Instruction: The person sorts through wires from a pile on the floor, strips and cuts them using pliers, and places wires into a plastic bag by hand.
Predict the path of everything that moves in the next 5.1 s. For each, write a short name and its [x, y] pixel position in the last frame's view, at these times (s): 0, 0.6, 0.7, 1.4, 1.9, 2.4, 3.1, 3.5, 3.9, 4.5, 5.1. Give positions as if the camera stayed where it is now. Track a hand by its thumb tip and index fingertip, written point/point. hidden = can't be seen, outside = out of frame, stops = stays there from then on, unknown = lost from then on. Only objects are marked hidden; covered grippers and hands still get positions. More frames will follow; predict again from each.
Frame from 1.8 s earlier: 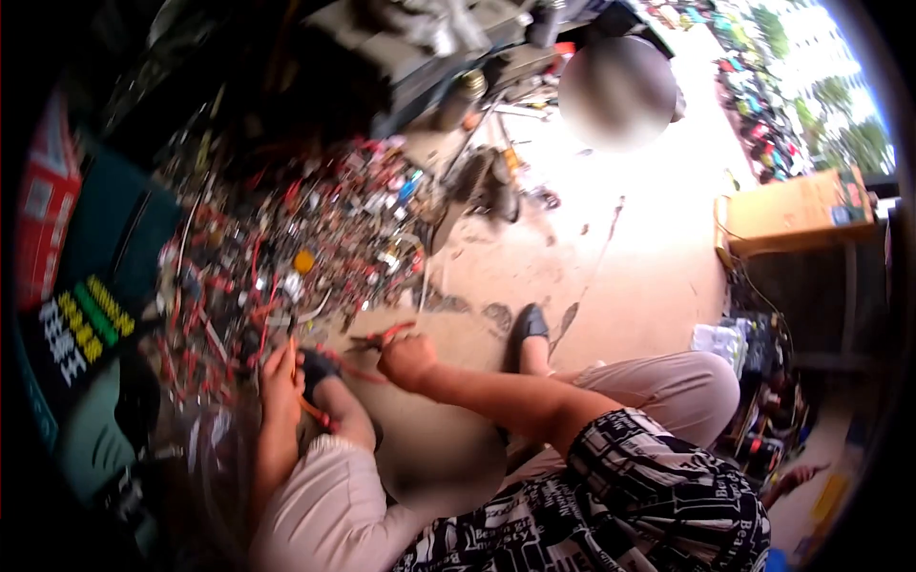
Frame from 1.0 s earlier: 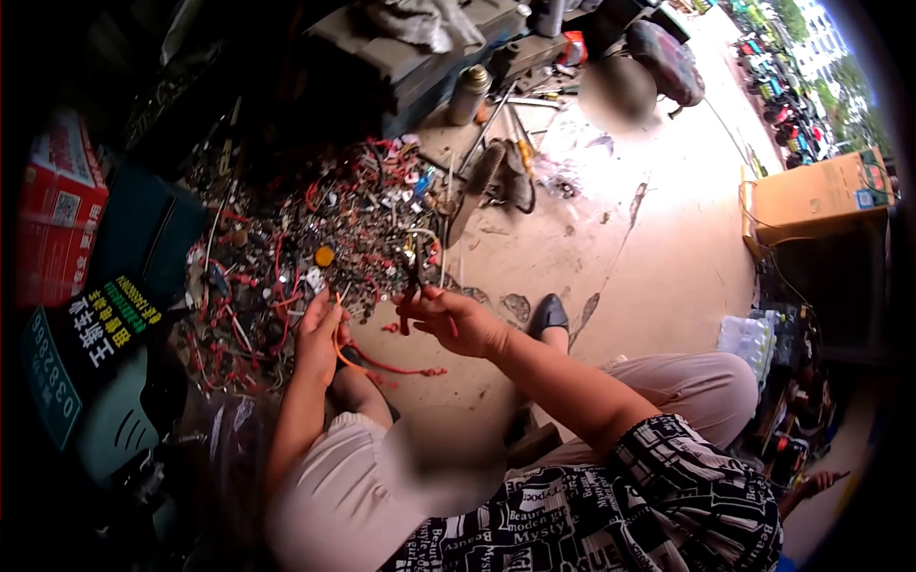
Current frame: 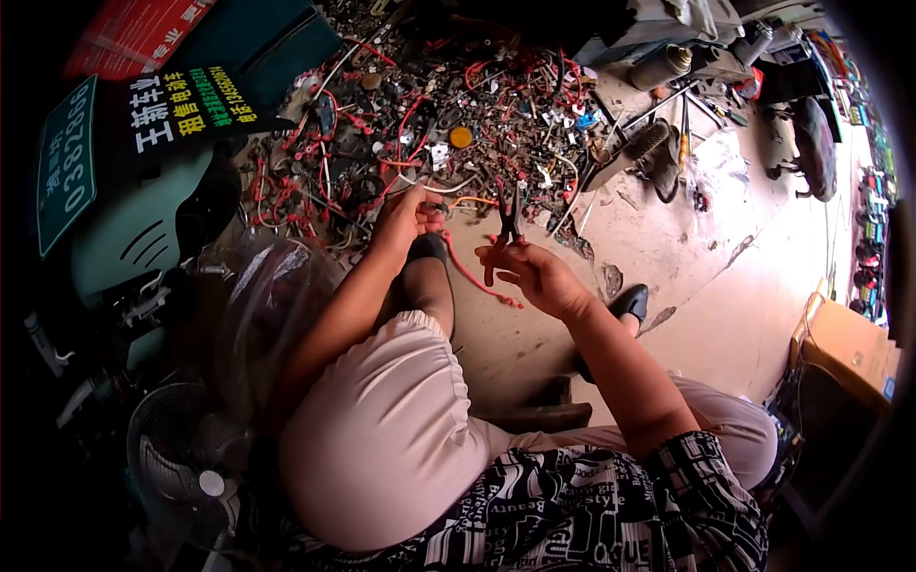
red-handled pliers: [510, 230] [467, 260] [466, 259] [469, 249] [472, 253] [473, 251] [482, 241] [478, 189] [458, 200] [457, 219] [479, 245]
orange wire: [469, 200] [481, 207] [485, 212] [506, 239] [501, 248] [498, 240] [504, 228] [508, 188] [492, 202] [490, 209] [493, 224]
left hand: [427, 194]/[437, 197] [420, 204]/[422, 209] [425, 207]/[427, 213] [447, 223]/[450, 230] [451, 227]/[452, 231] [448, 230]/[450, 236] [458, 218]/[459, 222] [467, 205]/[473, 205] [487, 222]/[473, 218] [474, 228]/[470, 236] [457, 225]/[461, 225]
right hand: [516, 249]/[489, 249] [469, 279]/[460, 290] [467, 276]/[459, 287] [475, 265]/[461, 279] [477, 271]/[468, 284] [474, 268]/[480, 275] [477, 261]/[479, 269] [462, 207]/[460, 224] [442, 212]/[443, 230] [437, 240]/[445, 236] [473, 267]/[482, 277]

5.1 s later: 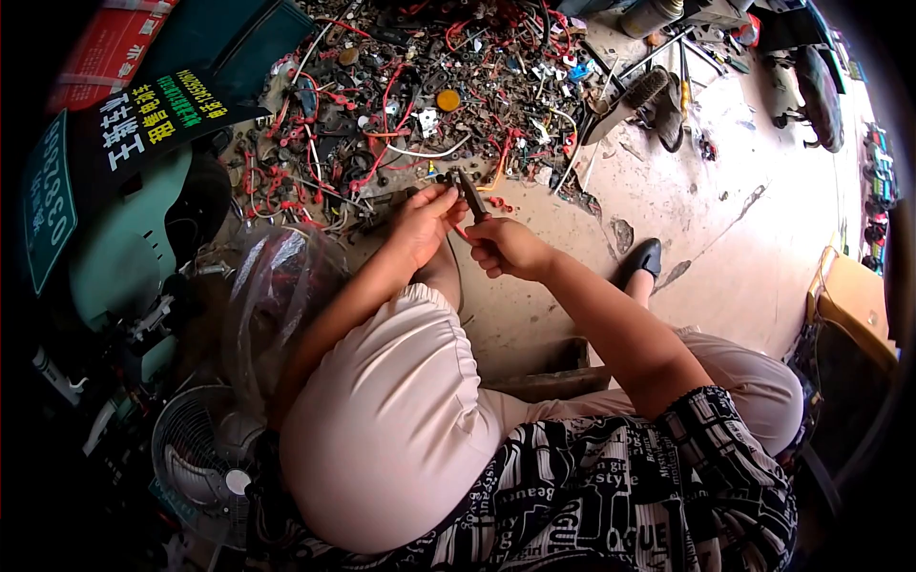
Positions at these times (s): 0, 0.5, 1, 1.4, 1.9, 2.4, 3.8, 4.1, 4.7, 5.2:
red-handled pliers: [477, 209] [510, 189] [537, 193] [532, 179] [543, 170] [505, 207] [491, 203] [491, 203] [492, 203] [488, 196]
orange wire: [490, 186] [478, 198] [490, 194] [502, 180] [517, 194] [496, 149] [511, 171] [512, 171] [508, 169] [509, 161]
left hand: [452, 190]/[456, 190] [487, 240]/[487, 233] [455, 197]/[459, 194] [479, 179]/[483, 174] [473, 198]/[479, 183] [460, 188]/[463, 185] [473, 203]/[475, 204] [471, 202]/[475, 204] [470, 202]/[475, 204] [476, 200]/[484, 201]
right hand: [472, 233]/[483, 242] [501, 206]/[504, 217] [524, 210]/[519, 210] [518, 194]/[526, 198] [532, 182]/[518, 192] [505, 228]/[496, 220] [493, 231]/[490, 223] [494, 233]/[488, 224] [492, 234]/[492, 225] [484, 223]/[482, 227]

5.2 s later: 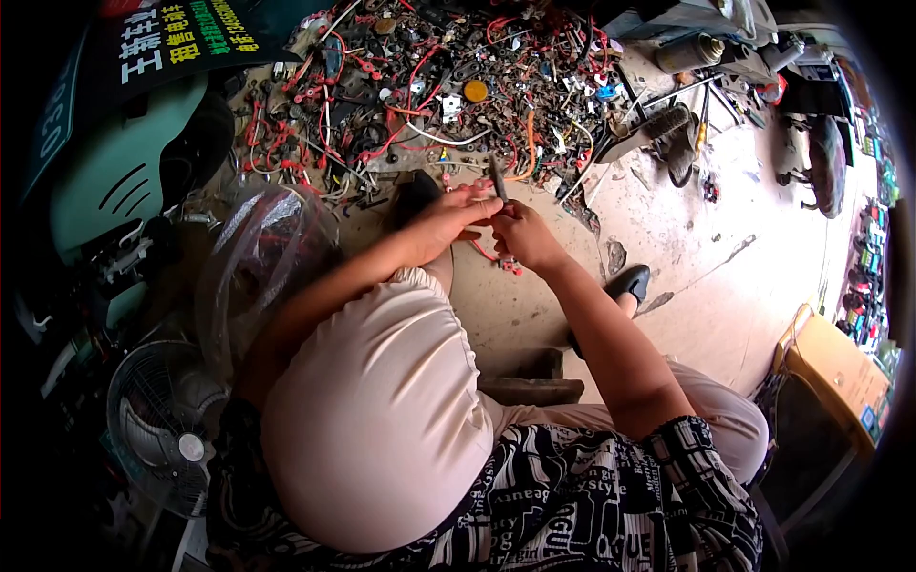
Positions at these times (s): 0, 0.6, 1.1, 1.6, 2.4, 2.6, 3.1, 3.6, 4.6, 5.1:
red-handled pliers: [501, 193] [462, 163] [461, 140] [481, 170] [529, 204] [544, 229] [536, 245] [620, 181] [594, 464] [647, 443]
orange wire: [531, 163] [498, 144] [500, 113] [522, 152] [542, 156] [543, 157] [543, 157] [536, 167] [521, 188] [504, 174]
left hand: [492, 195]/[497, 198] [471, 172]/[480, 179] [474, 177]/[475, 163] [509, 197]/[497, 194] [453, 182]/[452, 180] [432, 177]/[433, 173] [488, 200]/[508, 185] [494, 194]/[511, 175] [510, 167]/[520, 167] [505, 174]/[507, 173]
right hand: [492, 219]/[489, 223] [458, 194]/[455, 207] [452, 159]/[446, 170] [462, 181]/[454, 195] [511, 218]/[505, 225] [528, 241]/[522, 245] [521, 259]/[519, 265] [612, 264]/[582, 248] [711, 514]/[700, 519] [725, 501]/[700, 511]

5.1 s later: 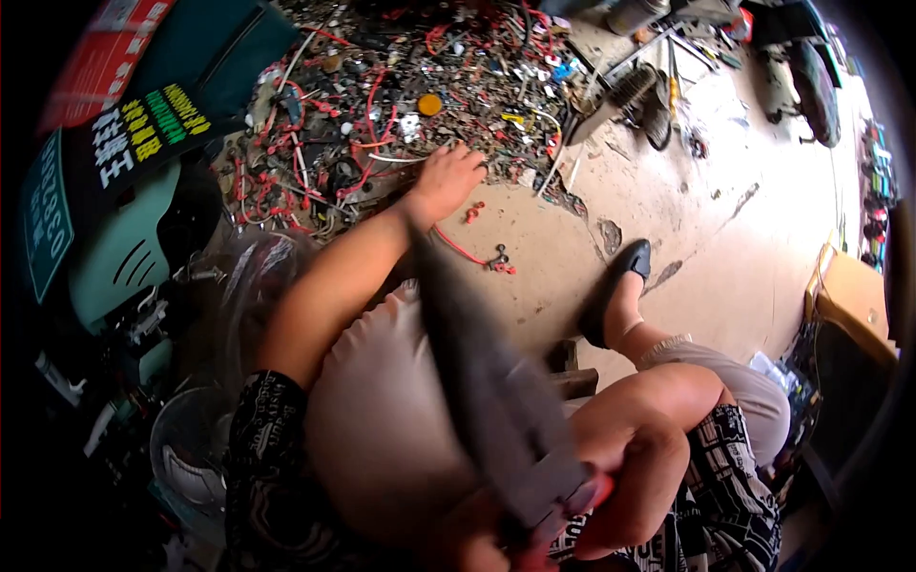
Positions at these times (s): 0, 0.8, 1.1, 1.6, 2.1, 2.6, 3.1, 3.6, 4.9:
red-handled pliers: [527, 458] [520, 174] [473, 189] [399, 224] [368, 241] [427, 238] [479, 217] [487, 221] [491, 237]
orange wire: [461, 182] [397, 166] [250, 280] [252, 355] hidden hidden hidden hidden hidden
clear plastic bag of wires: [258, 275] [258, 275] [258, 275] [241, 342] [256, 336] [273, 315] [274, 301] stops
grey-white sheathed wire: [315, 196] [315, 196] [315, 196] [315, 196] [315, 196] [315, 196] [315, 196] [315, 196] [434, 196]
left hand: [471, 179]/[474, 177] [384, 174]/[382, 166] [262, 289]/[267, 286] [277, 373]/[269, 365] [325, 360]/[343, 352] [242, 346]/[239, 337] [326, 306]/[335, 317] [316, 220]/[311, 217] [352, 191]/[364, 186]
right hand: [628, 537]/[604, 540] [519, 288]/[512, 246] [471, 264]/[452, 243] [398, 268]/[390, 261] [375, 275]/[375, 276] [429, 271]/[425, 275] [477, 244]/[476, 249] [487, 244]/[487, 250] [464, 164]/[460, 165]

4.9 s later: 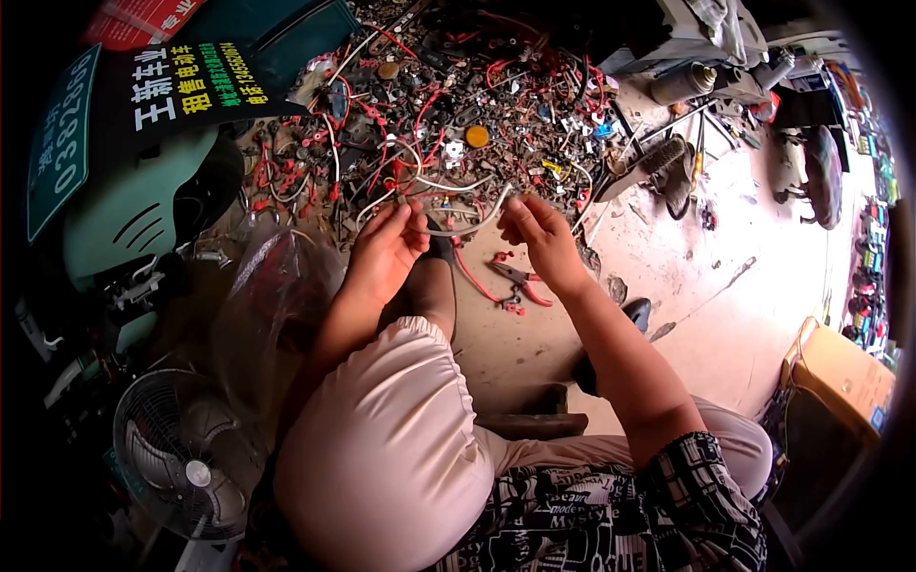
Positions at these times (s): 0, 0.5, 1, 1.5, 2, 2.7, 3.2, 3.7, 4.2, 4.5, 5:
grey-white sheathed wire: [469, 229] [434, 277] [416, 232] [438, 272] [482, 304] [435, 291] [424, 292] [430, 286] [453, 308] [524, 328] [604, 285]
thin dark wire: hidden hidden hidden hidden hidden hidden hidden hidden [405, 268] [422, 272] [380, 243]
left hand: [402, 208]/[415, 206] [363, 201]/[377, 205] [350, 179]/[364, 182] [386, 210]/[392, 218] [499, 270]/[510, 237] [407, 208]/[421, 218] [365, 222]/[379, 225] [364, 214]/[379, 219] [361, 225]/[373, 227] [327, 228]/[337, 228] [312, 211]/[325, 204]
right hand: [518, 207]/[510, 206] [479, 319]/[491, 318] [554, 338]/[555, 318] [454, 294]/[470, 302] [518, 313]/[530, 324] [472, 299]/[478, 319] [468, 310]/[484, 334] [490, 298]/[483, 309] [532, 339]/[544, 340] [587, 349]/[594, 347] [619, 285]/[627, 271]

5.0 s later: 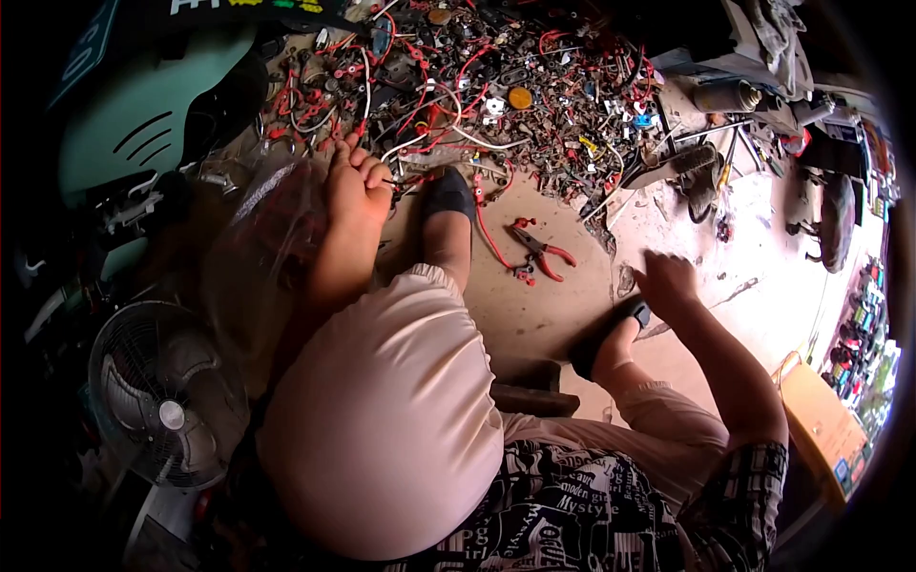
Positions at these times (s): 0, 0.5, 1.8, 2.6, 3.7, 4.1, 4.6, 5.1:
grey-white sheathed wire: [628, 269] [675, 297] stops
white sheathed wire: [490, 144] [464, 136] [479, 186] [427, 217] [445, 213] [456, 177] [462, 185] [466, 210]
thin dark wire: [406, 186] [469, 217] hidden hidden hidden hidden hidden hidden
left hand: [339, 142]/[354, 136] [431, 145]/[449, 147] [412, 139]/[423, 137] [368, 154]/[375, 156] [412, 132]/[429, 132] [425, 127]/[448, 131] [427, 132]/[447, 136] [420, 139]/[433, 142]
right hand: [637, 273]/[646, 261] [488, 164]/[480, 145] [527, 231]/[498, 223] [512, 311]/[517, 326] [473, 270]/[481, 289] [485, 241]/[470, 225] [497, 225]/[489, 217] [490, 252]/[490, 274]

